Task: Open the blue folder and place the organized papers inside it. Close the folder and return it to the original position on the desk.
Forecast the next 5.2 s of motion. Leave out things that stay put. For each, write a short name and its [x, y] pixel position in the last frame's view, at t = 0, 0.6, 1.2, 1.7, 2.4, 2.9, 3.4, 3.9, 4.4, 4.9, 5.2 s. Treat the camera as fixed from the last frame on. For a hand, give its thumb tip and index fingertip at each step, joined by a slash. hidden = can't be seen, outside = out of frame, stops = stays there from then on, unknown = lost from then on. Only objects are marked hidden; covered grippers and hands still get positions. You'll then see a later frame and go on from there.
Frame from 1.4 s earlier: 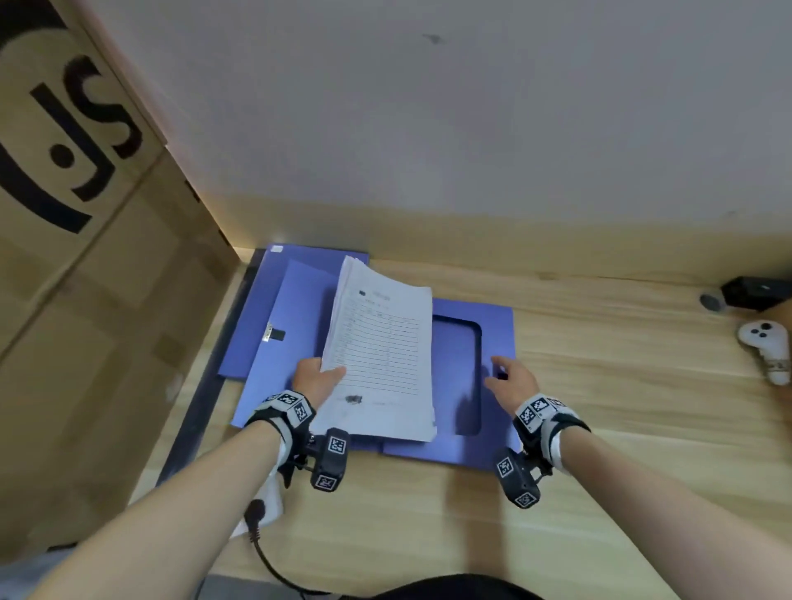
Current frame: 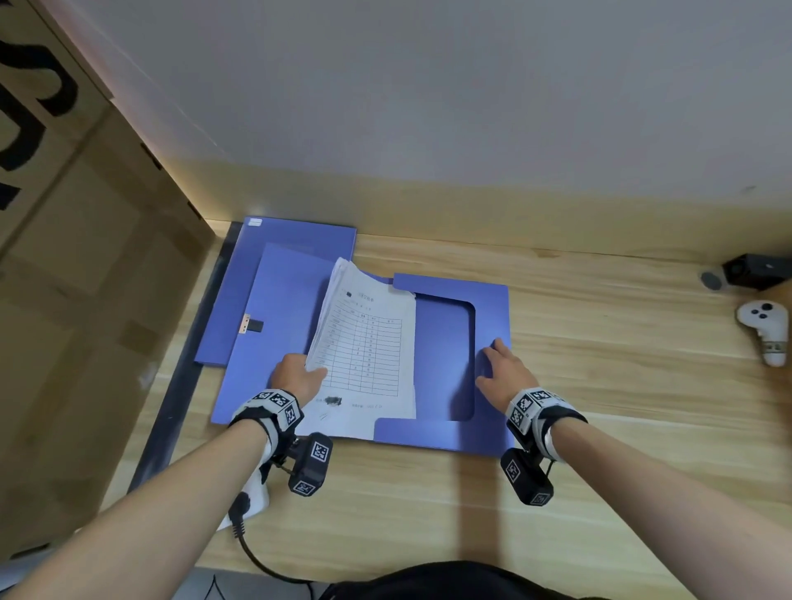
stack of printed papers: [366, 353] [403, 355] [407, 353] [431, 354] [441, 357] [449, 356] [449, 360] [455, 371] stops
left hand: [324, 369]/[319, 375] [365, 378]/[365, 381] [373, 379]/[367, 378] [398, 362]/[383, 357] [420, 361]/[394, 339] [430, 353]/[411, 337] [431, 396]/[410, 383] [359, 373]/[342, 349] [263, 375]/[245, 353] [379, 360]/[385, 333] [486, 374]/[466, 365]
right hand: [482, 377]/[485, 367] [443, 342]/[442, 314] [463, 329]/[455, 311] [495, 369]/[503, 337] [497, 372]/[506, 335] [495, 373]/[505, 335] [498, 374]/[505, 337] [497, 390]/[501, 358] [491, 400]/[499, 362] [497, 398]/[500, 372] [508, 382]/[505, 395]

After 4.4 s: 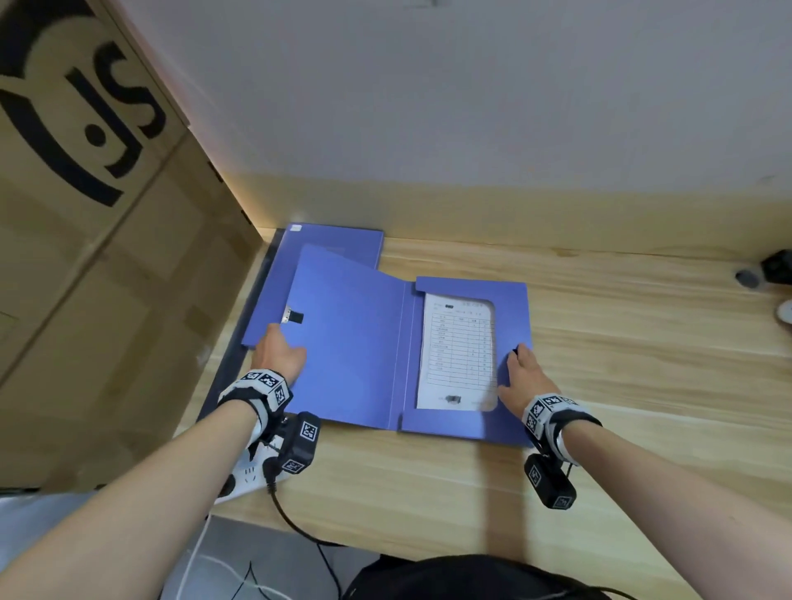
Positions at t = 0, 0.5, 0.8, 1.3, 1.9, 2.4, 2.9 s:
blue box folder: [464, 359] [458, 357] [465, 360] [465, 361] [475, 370] [408, 310] [332, 293]
left hand: [295, 351]/[282, 332] [391, 331]/[398, 309] [488, 345]/[473, 341] [421, 365]/[412, 352] [438, 368]/[423, 366] [347, 303]/[352, 304] [267, 277]/[270, 279]
right hand: [505, 387]/[515, 352] [510, 383]/[515, 361] [520, 367]/[517, 379] [537, 370]/[541, 385] [531, 384]/[537, 383] [454, 314]/[447, 299] [352, 286]/[349, 277]

